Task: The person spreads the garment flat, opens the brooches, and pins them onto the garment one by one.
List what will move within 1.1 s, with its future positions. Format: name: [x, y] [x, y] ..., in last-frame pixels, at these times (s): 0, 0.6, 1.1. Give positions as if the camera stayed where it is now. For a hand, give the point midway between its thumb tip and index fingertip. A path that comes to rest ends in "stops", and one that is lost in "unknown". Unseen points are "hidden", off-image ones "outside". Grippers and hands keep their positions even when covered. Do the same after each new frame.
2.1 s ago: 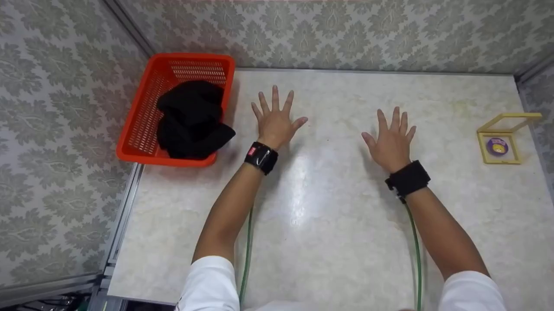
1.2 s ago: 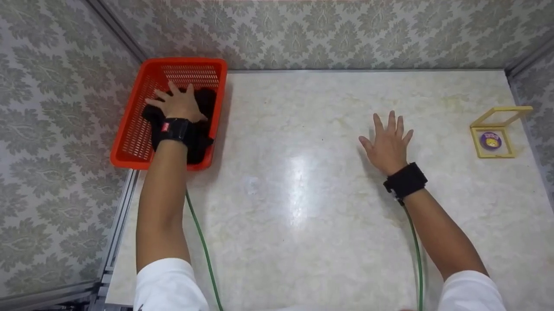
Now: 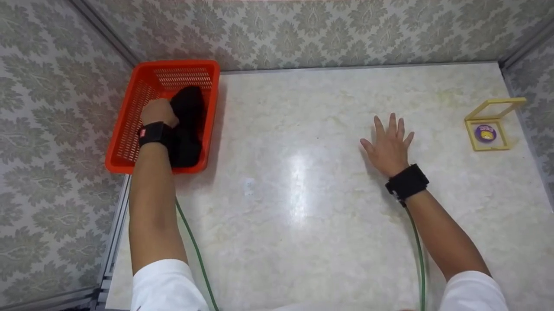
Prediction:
black short-sleeved shirt: [184, 126] [182, 113] [216, 98]
left hand: [169, 115] [164, 70] [206, 49]

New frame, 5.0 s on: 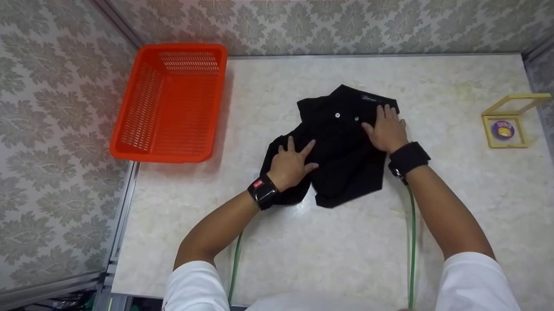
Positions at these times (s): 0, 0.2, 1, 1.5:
black short-sleeved shirt: [334, 147] [337, 146] [354, 143] [350, 152]
left hand: [312, 150] [311, 156] [322, 197] [316, 155]
right hand: [366, 114] [368, 111] [371, 100] [369, 96]

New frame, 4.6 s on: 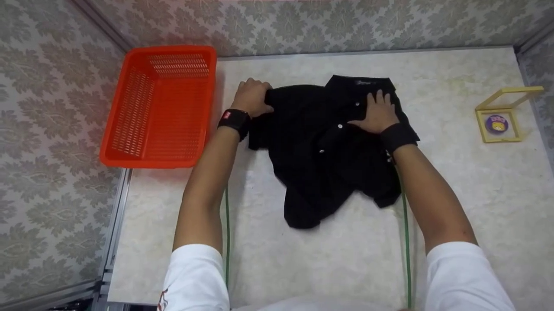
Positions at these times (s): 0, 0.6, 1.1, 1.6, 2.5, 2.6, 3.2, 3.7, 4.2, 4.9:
left hand: [268, 99] [253, 103] [236, 96] [263, 94] [336, 115] stops

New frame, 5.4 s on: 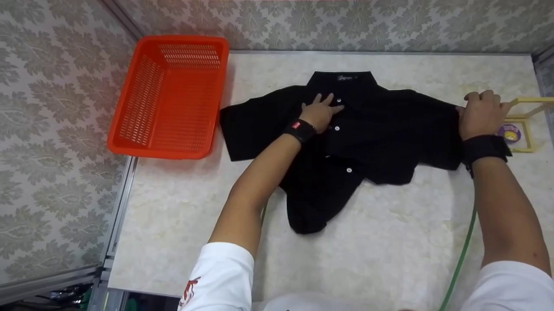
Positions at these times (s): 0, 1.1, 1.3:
left hand: [331, 115] [337, 133] [345, 145]
right hand: [458, 100] [347, 102] [348, 102]

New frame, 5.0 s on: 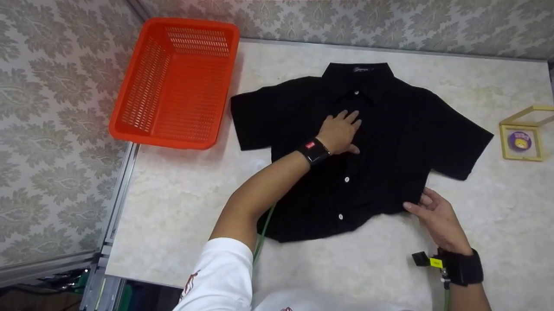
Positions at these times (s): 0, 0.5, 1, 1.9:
left hand: [355, 135] [353, 132] [351, 127] [350, 124]
right hand: [404, 194] [393, 213] [405, 210] [414, 216]

